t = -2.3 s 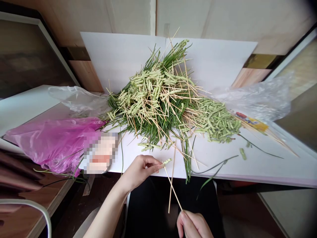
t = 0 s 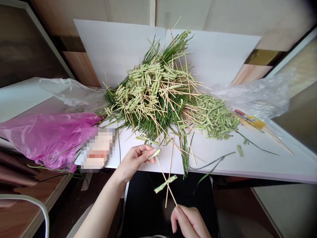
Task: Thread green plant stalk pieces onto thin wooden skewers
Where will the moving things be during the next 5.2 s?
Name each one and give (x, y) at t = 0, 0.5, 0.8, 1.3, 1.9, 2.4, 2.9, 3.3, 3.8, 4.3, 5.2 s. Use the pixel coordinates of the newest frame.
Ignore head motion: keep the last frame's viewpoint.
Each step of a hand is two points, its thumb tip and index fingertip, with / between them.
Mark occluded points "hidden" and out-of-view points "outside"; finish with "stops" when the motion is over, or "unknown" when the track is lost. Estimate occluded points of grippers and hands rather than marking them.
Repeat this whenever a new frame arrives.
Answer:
thin wooden skewer: hidden hidden hidden (168, 181) (174, 179) (175, 180) (174, 180) (172, 181) (170, 179) (170, 179) (179, 188)
long green stalk piece: hidden hidden hidden (167, 184) (173, 180) (173, 180) (173, 181) (171, 182) (170, 180) (170, 182) (181, 201)
green stalk piece: (154, 155) (154, 155) (155, 155) (157, 157) (169, 170) (171, 170) (170, 171) (168, 172) (166, 170) (166, 171) (178, 188)
green stalk piece: (153, 143) (153, 143) (153, 143) (153, 143) (153, 143) (153, 146) (153, 148) (156, 148) (159, 153) (161, 153) (174, 171)
left hand: (157, 151)/(157, 156) (157, 152)/(156, 155) (159, 153)/(156, 156) (162, 156)/(157, 161) (176, 170)/(167, 174) (154, 149)/(156, 143) (152, 150)/(153, 146) (156, 148)/(156, 147) (158, 152)/(163, 153) (160, 153)/(160, 158) (175, 174)/(172, 174)

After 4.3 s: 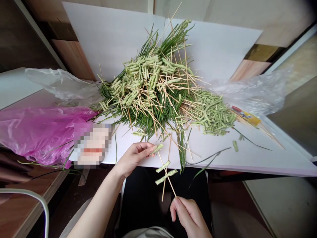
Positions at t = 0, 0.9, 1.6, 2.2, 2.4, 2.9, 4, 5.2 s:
thin wooden skewer: (167, 174) (175, 183) (171, 173) (166, 176) stops
long green stalk piece: (166, 177) (177, 195) (170, 172) (164, 175) stops
green stalk piece: (163, 167) (174, 183) (167, 163) (161, 166) stops
green stalk piece: (158, 149) (171, 166) (164, 160) (159, 163) stops
green stalk piece: (139, 134) (139, 134) (139, 134) (139, 134) (136, 138) (150, 147) (155, 153) (156, 160)
left hand: (157, 148)/(157, 153) (172, 169)/(168, 170) (167, 160)/(167, 162) (135, 142)/(135, 139) (134, 141)/(135, 139) (151, 148)/(152, 150) (156, 154)/(158, 155) (148, 143)/(147, 150)
right hand: (175, 195)/(176, 222) (177, 198)/(181, 224) (177, 192)/(172, 208) (174, 196)/(173, 216) (173, 198)/(172, 218) (173, 199)/(172, 220) (175, 196)/(178, 217) (172, 195)/(175, 216)

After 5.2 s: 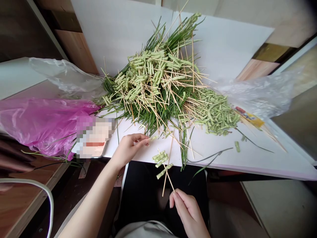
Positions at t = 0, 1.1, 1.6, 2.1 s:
thin wooden skewer: (166, 171) (166, 170) (171, 168) (173, 166)
long green stalk piece: (165, 171) (164, 171) (170, 166) (171, 163)
green stalk piece: (162, 161) (161, 162) (168, 157) (168, 154)
green stalk piece: (160, 158) (160, 159) (167, 154) (167, 152)
green stalk piece: (159, 155) (159, 157) (165, 152) (167, 149)
green stalk piece: (152, 139) (158, 146) (164, 148) (165, 146)
left hand: (151, 139)/(149, 146) (156, 147)/(157, 151) (150, 139)/(152, 135) (142, 131)/(145, 126)
right hand: (173, 191)/(174, 211) (174, 191)/(176, 210) (177, 188)/(178, 206) (178, 184)/(176, 199)

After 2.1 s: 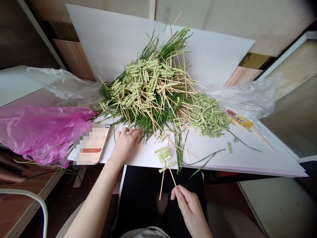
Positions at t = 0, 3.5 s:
thin wooden skewer: (170, 169) (194, 190)
left hand: (139, 136)/(142, 130) (188, 225)/(183, 209)
right hand: (174, 187)/(174, 202) (202, 162)/(200, 179)

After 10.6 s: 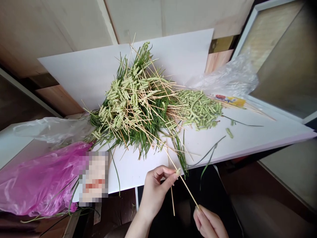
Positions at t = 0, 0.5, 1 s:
left hand: (180, 174)/(177, 176) (182, 177)/(178, 183) (179, 181)/(177, 174)

